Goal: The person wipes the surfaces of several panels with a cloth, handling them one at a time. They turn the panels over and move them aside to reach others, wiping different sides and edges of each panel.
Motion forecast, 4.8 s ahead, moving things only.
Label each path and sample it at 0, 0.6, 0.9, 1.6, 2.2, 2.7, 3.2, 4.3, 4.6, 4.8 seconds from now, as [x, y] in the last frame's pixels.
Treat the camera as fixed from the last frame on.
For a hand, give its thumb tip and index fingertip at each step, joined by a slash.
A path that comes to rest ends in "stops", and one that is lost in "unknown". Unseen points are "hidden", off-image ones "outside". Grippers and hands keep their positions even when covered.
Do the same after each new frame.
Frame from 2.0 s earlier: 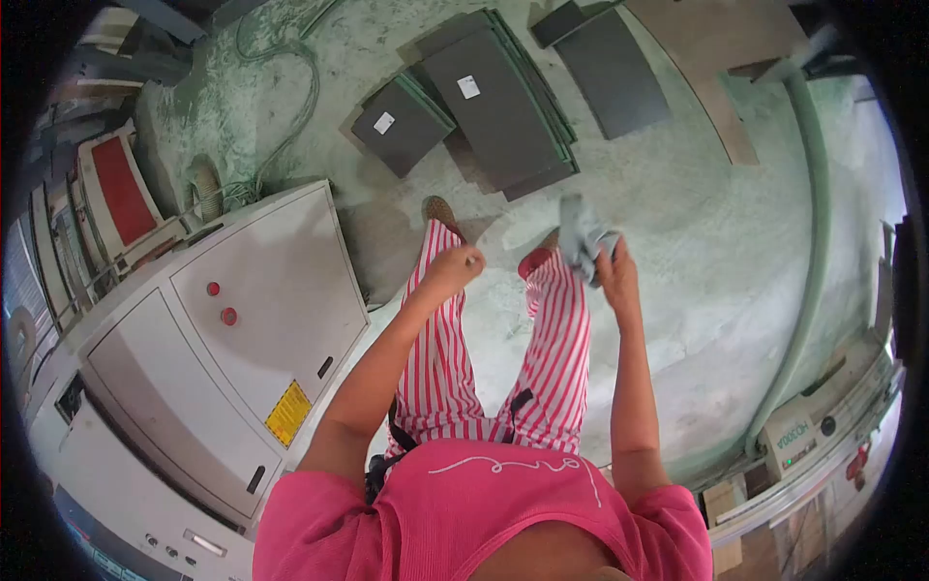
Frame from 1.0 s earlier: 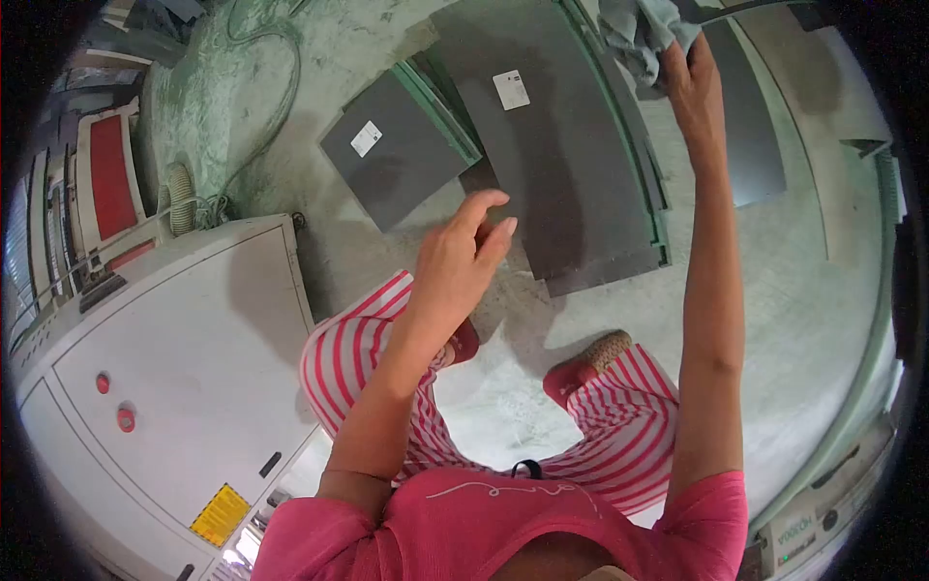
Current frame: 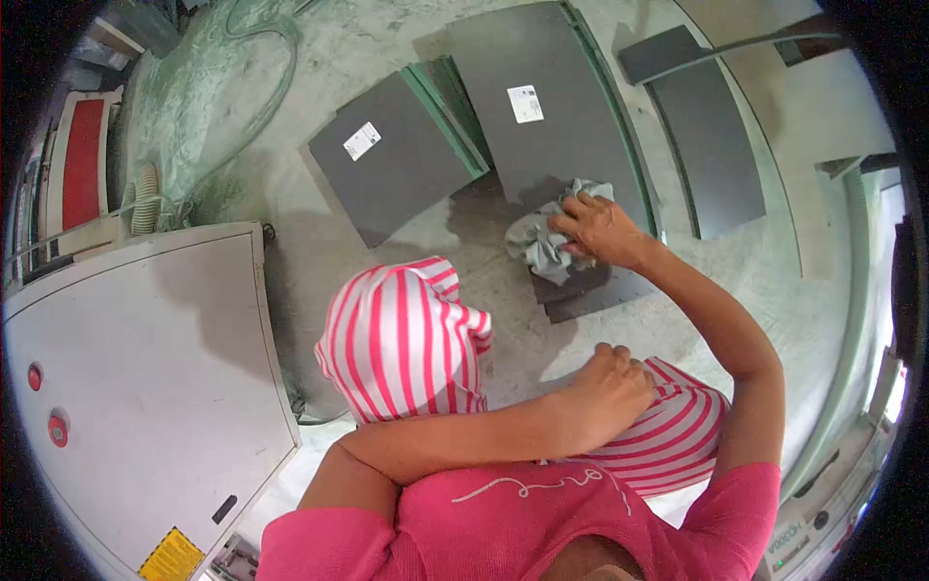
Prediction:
grey-blue cloth: [552, 235] [546, 65] [582, 156] [540, 64] [608, 200] [621, 207] [576, 180] [350, 163] [387, 195] [402, 127]
left hand: [628, 397]/[627, 381] [606, 411]/[611, 392] [614, 415]/[617, 398] [632, 424]/[634, 407] [405, 200]/[388, 158] [351, 216]/[370, 222] [360, 226]/[361, 235] [351, 190]/[337, 166] [397, 226]/[390, 196] [412, 144]/[406, 116]
right hand: [570, 242]/[559, 219] [563, 61]/[579, 46] [611, 164]/[611, 136] [556, 67]/[570, 51] [631, 212]/[620, 177] [651, 221]/[646, 185] [611, 201]/[605, 158] [484, 180]/[473, 153] [499, 177]/[493, 147] [504, 179]/[502, 149]

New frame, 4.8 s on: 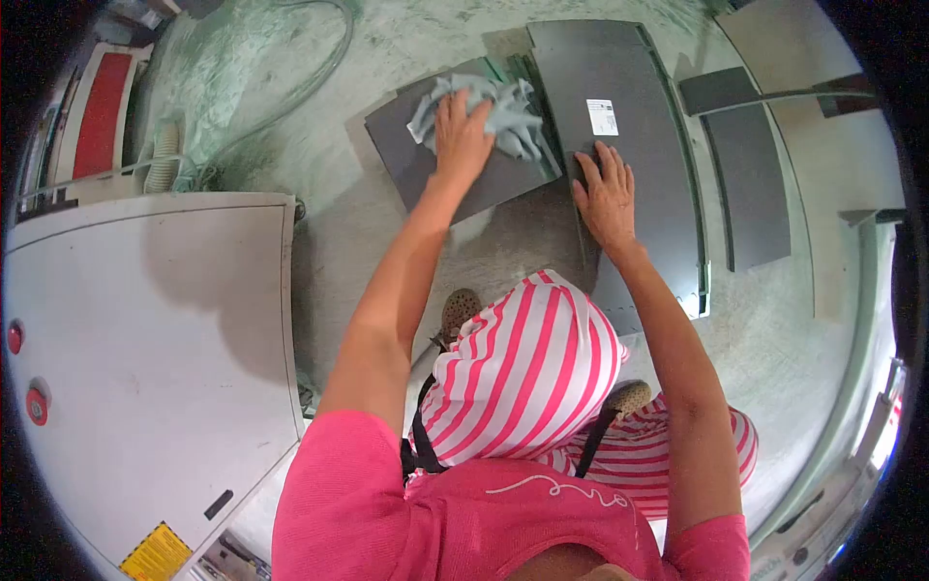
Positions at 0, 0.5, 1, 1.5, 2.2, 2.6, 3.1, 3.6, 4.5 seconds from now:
grey-blue cloth: [482, 113] [428, 164] [416, 193] [406, 192] [371, 216] [424, 187] [596, 189] [608, 189] [448, 138]
dark grey labeled square panel: [457, 142] [457, 142] [458, 140] [456, 147] [433, 164] [507, 141] [641, 184] [643, 175] [634, 176]
left hand: [488, 132]/[489, 102] [420, 189]/[406, 161] [422, 211]/[409, 217] [413, 212]/[409, 211] [383, 230]/[397, 234] [435, 221]/[430, 219] [591, 219]/[566, 207] [599, 217]/[570, 208] [430, 153]/[415, 133]
right hand: [581, 184]/[585, 154] [555, 183]/[558, 150] [509, 156]/[530, 126] [505, 154]/[521, 142] [483, 190]/[504, 174] [604, 168]/[611, 159] [705, 209]/[704, 213] [705, 194]/[705, 197] [703, 206]/[710, 194]

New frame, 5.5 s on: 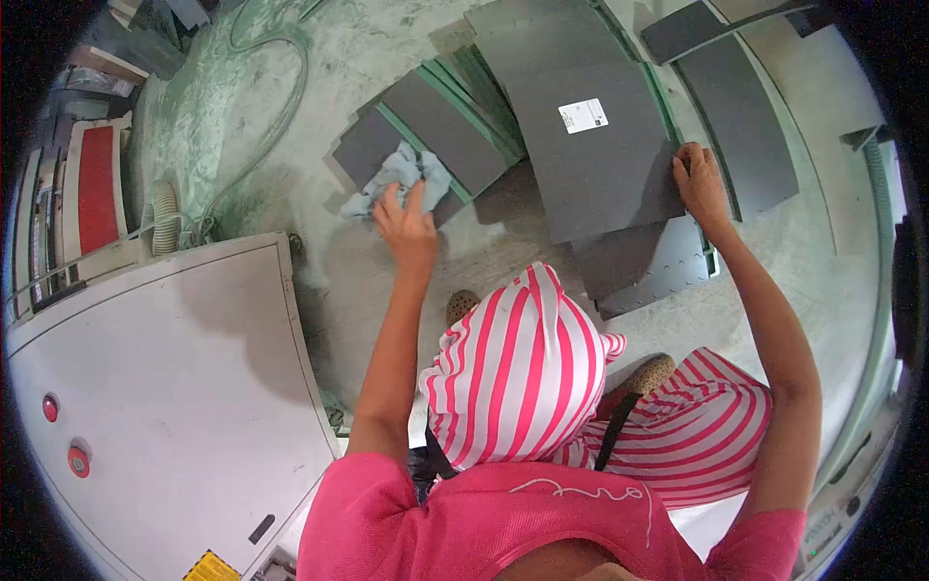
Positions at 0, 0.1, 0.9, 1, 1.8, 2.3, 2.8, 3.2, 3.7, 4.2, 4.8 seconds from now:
grey-blue cloth: [402, 180] [407, 168] [406, 253] [414, 249] [402, 244] [386, 220] [522, 240] [546, 242] [537, 243] [521, 223] [414, 212]
bunch of dark grey panels with green grooves: [421, 145] [421, 145] [421, 145] [423, 156] [410, 148] [388, 131] [565, 122] [590, 140] stops
left hand: [422, 209]/[418, 181] [435, 189]/[433, 159] [395, 238]/[393, 242] [400, 230]/[408, 234] [363, 217]/[382, 220] [327, 198]/[355, 185] [477, 195]/[497, 185] [532, 204]/[530, 196] [551, 218]/[529, 227] [542, 227]/[511, 235] [386, 177]/[387, 181]
right hand: [678, 159]/[685, 152] [678, 158]/[685, 152] [679, 158]/[685, 149] [680, 156]/[685, 149] [681, 156]/[686, 146] [685, 152]/[686, 138] [671, 109]/[640, 126] [670, 138]/[668, 145] [678, 143]/[684, 136] [685, 151]/[690, 139] [683, 156]/[681, 130]

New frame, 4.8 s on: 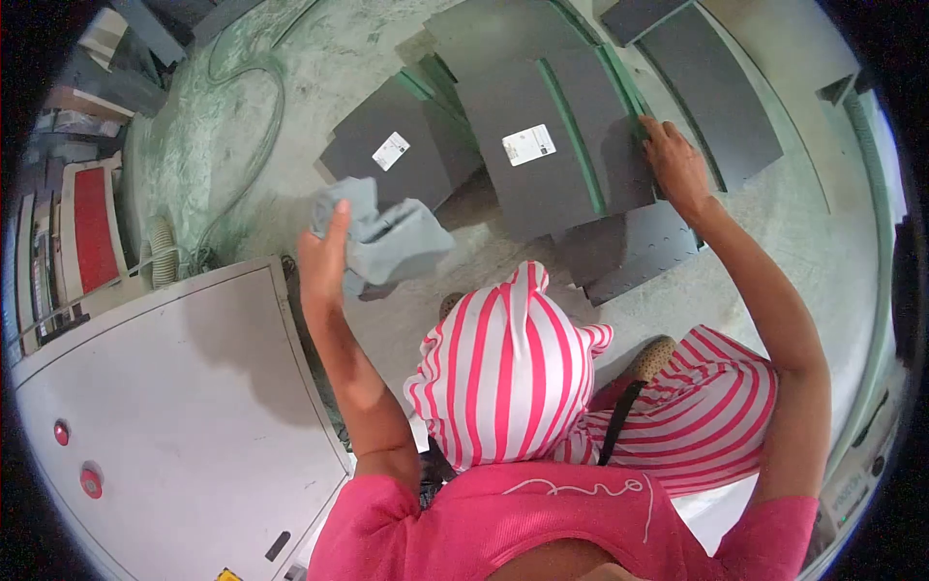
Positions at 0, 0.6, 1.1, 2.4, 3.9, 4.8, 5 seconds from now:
grey-blue cloth: [383, 235] [397, 148] [357, 183] [392, 242] [380, 241] [327, 242] [322, 257]
bunch of wide dark grey labeled panels: [404, 147] [404, 147] [404, 147] [397, 153] [384, 150] [353, 139] [347, 136]
left hand: [351, 205]/[355, 208] [445, 151]/[428, 142] [383, 197]/[366, 189] [390, 226]/[387, 232] [356, 227]/[363, 222] [300, 215]/[308, 209] [290, 229]/[300, 220]

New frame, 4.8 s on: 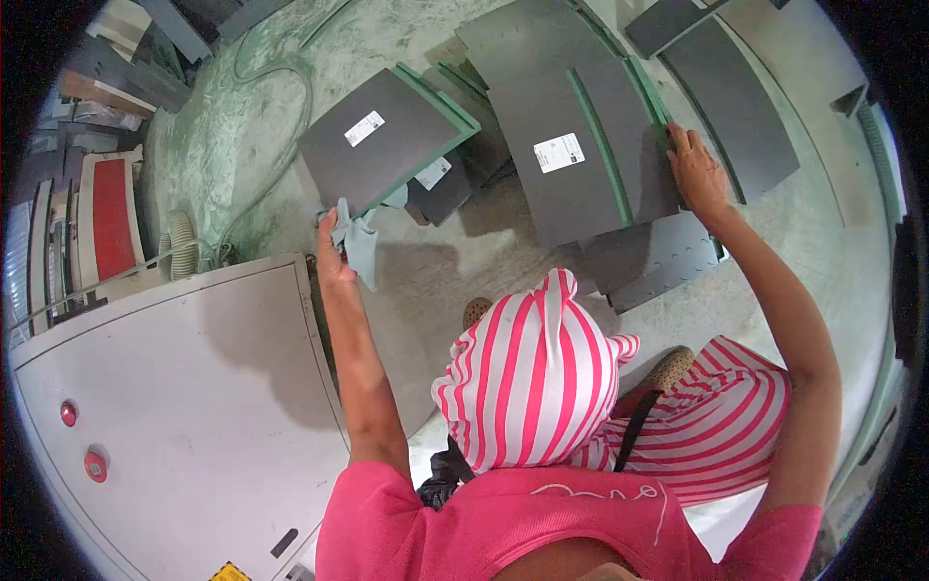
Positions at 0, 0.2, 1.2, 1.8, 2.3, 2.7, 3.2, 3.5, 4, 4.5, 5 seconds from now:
grey-blue cloth: [357, 240] [352, 254] [447, 229] [408, 221] [433, 154] [407, 123] [413, 196] [459, 261] [458, 234] [427, 229] [377, 225]
bunch of wide dark grey labeled panels: [385, 139] [380, 136] [595, 158] stops
bunch of notched dark grey panels with green grooves: [453, 171] [453, 171] [453, 171] [453, 171] [453, 171] [453, 171] [453, 171] [453, 171] [430, 139] [421, 135] [363, 143]
left hand: [331, 212]/[339, 207] [321, 224]/[332, 216] [442, 238]/[436, 232] [374, 206]/[358, 195] [488, 163]/[466, 143] [434, 104]/[420, 90] [420, 206]/[408, 193] [438, 244]/[433, 248] [425, 209]/[440, 208] [387, 201]/[399, 198] [338, 209]/[352, 196]
right hand: [674, 152]/[673, 128] [673, 142]/[676, 116] [682, 135]/[675, 146] [682, 135]/[690, 140] [681, 135]/[688, 124] [676, 140]/[684, 129] [679, 131]/[687, 123] [685, 124]/[691, 116] [696, 122]/[698, 115] [693, 109]/[695, 102] [693, 112]/[693, 105]

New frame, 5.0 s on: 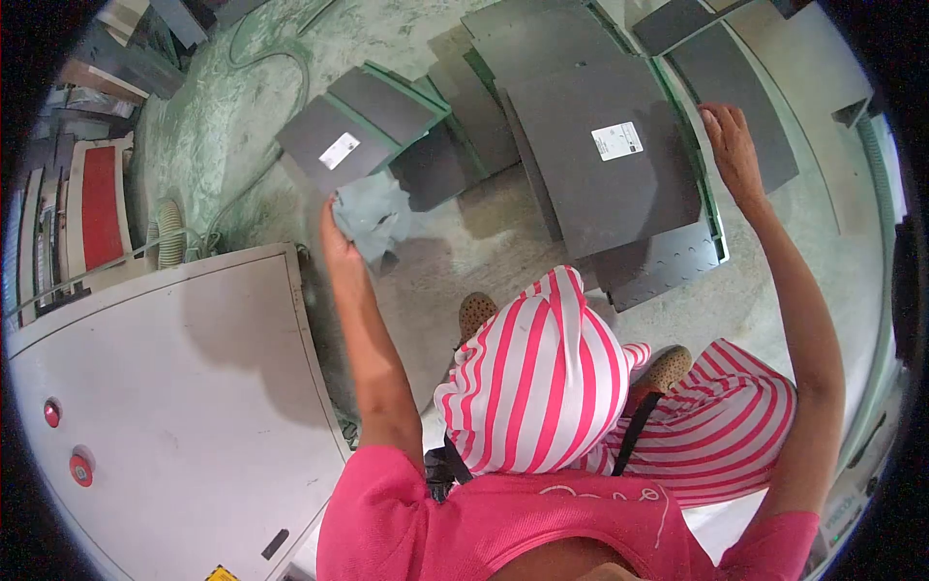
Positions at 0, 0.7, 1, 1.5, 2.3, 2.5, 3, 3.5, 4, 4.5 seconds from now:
grey-blue cloth: [373, 215] [512, 276] [521, 286] [519, 297] [514, 297] [479, 267] [434, 138] [401, 106] [383, 199] [391, 203]
bunch of notched dark grey panels with green grooves: [361, 128] [595, 139] [618, 159] [611, 159] [609, 155] stops
left hand: [333, 198]/[347, 184] [486, 229]/[493, 212] [553, 245]/[542, 260] [570, 258]/[554, 268] [562, 258]/[549, 266] [459, 219]/[458, 224] [492, 143]/[474, 117] [438, 97]/[418, 78] [408, 205]/[380, 201] [423, 202]/[404, 200]
right hand: [707, 113]/[706, 106] [687, 95]/[662, 104] [694, 124]/[682, 127] [690, 126]/[691, 110] [697, 121]/[696, 103] [698, 120]/[700, 100] [693, 116]/[699, 93] [690, 118]/[697, 106] stops

